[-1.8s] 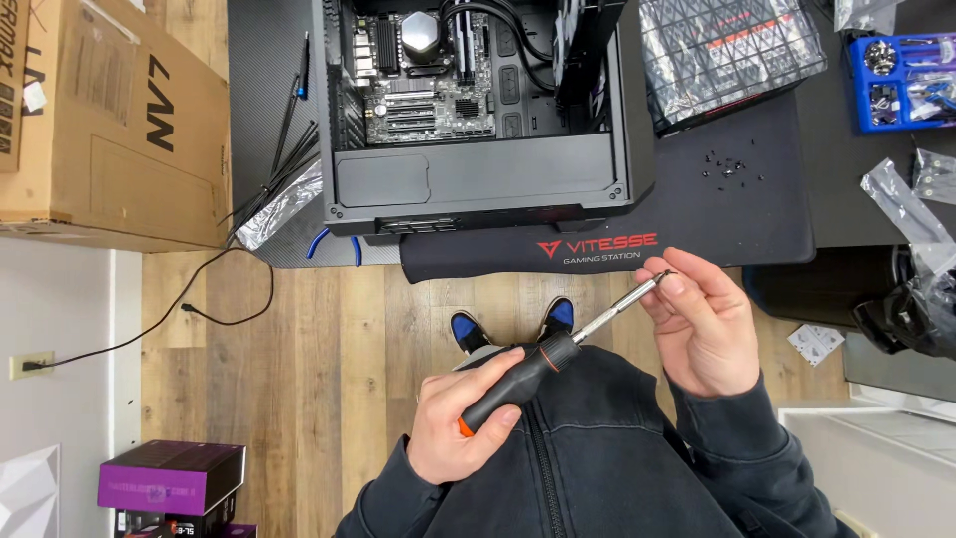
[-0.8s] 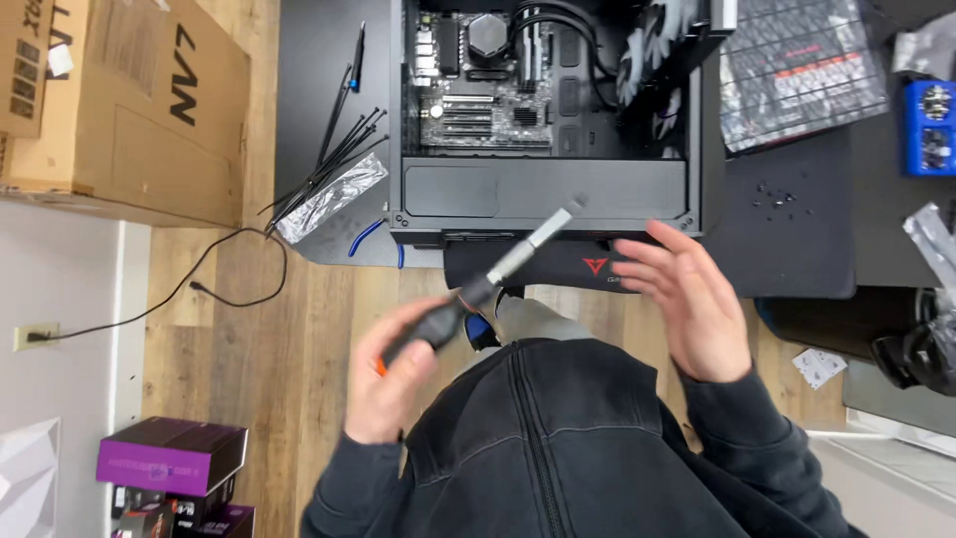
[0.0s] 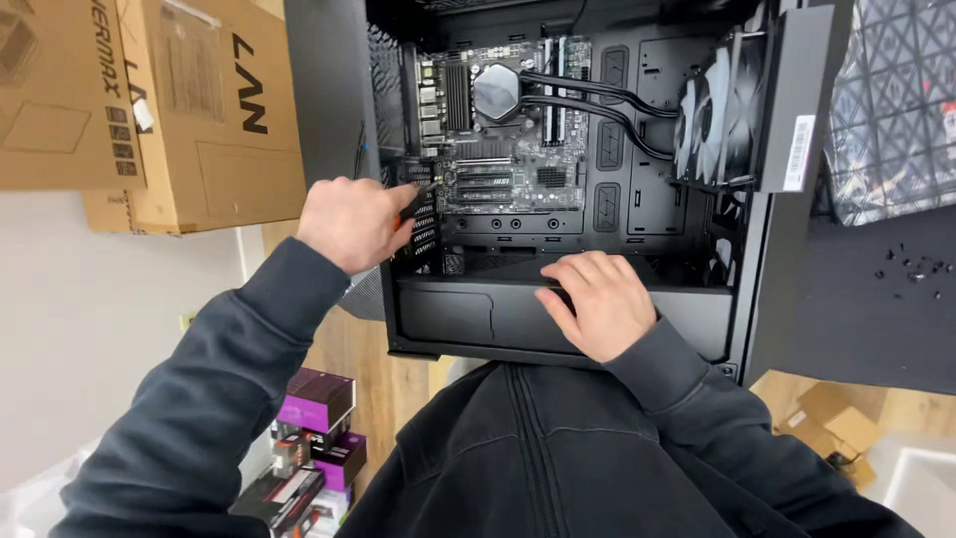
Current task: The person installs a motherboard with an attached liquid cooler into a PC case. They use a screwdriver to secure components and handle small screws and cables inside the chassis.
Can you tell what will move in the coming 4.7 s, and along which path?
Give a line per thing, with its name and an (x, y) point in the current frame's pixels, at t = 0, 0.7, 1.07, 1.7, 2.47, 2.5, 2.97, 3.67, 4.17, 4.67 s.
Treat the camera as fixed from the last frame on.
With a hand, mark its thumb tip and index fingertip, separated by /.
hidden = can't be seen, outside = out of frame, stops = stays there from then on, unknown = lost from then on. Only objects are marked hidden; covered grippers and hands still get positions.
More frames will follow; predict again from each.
left hand: (407, 225)/(403, 198) (403, 223)/(401, 199) (405, 224)/(405, 198) (413, 216)/(414, 207) (406, 225)/(416, 207) (402, 224)/(418, 209) (418, 223)/(411, 213) (414, 214)/(410, 205) (409, 223)/(388, 210) (433, 220)/(410, 212)

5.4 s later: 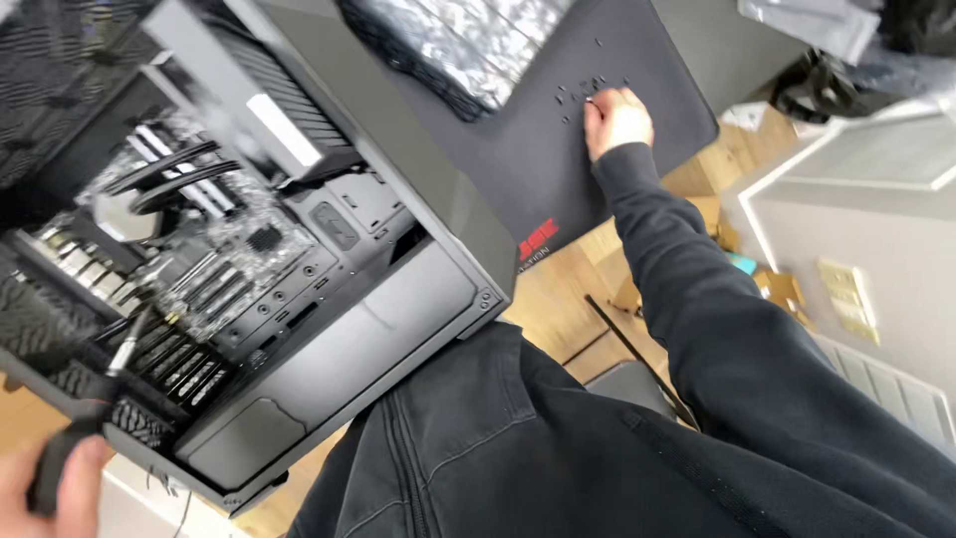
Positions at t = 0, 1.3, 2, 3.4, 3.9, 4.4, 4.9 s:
black and orange screwdriver: (93, 407) outside outside (49, 355) (50, 346) (53, 345) (70, 339)
left hand: (112, 436)/(96, 441) outside outside (82, 387)/(61, 372) (84, 375)/(54, 376) (89, 374)/(59, 376) (95, 364)/(66, 367)
right hand: (594, 104)/(596, 106) outside/(380, 531) outside (243, 312)/(250, 314) stops

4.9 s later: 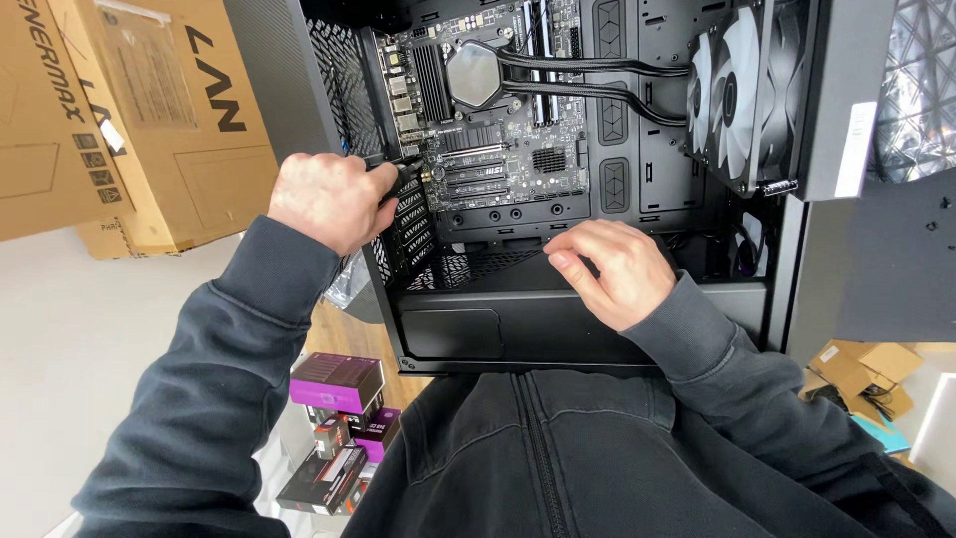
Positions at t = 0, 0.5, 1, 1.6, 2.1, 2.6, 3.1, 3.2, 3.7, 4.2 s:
black and orange screwdriver: (388, 170) (393, 171) (410, 176) (391, 175) (402, 178) (388, 173) (402, 179) (389, 177) (401, 188) (399, 184)
left hand: (393, 203)/(372, 191) (394, 192)/(387, 184) (398, 202)/(394, 198) (393, 200)/(379, 200) (392, 194)/(391, 191) (391, 198)/(384, 179) (383, 199)/(391, 184) (388, 194)/(384, 181) (382, 207)/(391, 186) (393, 202)/(381, 184)

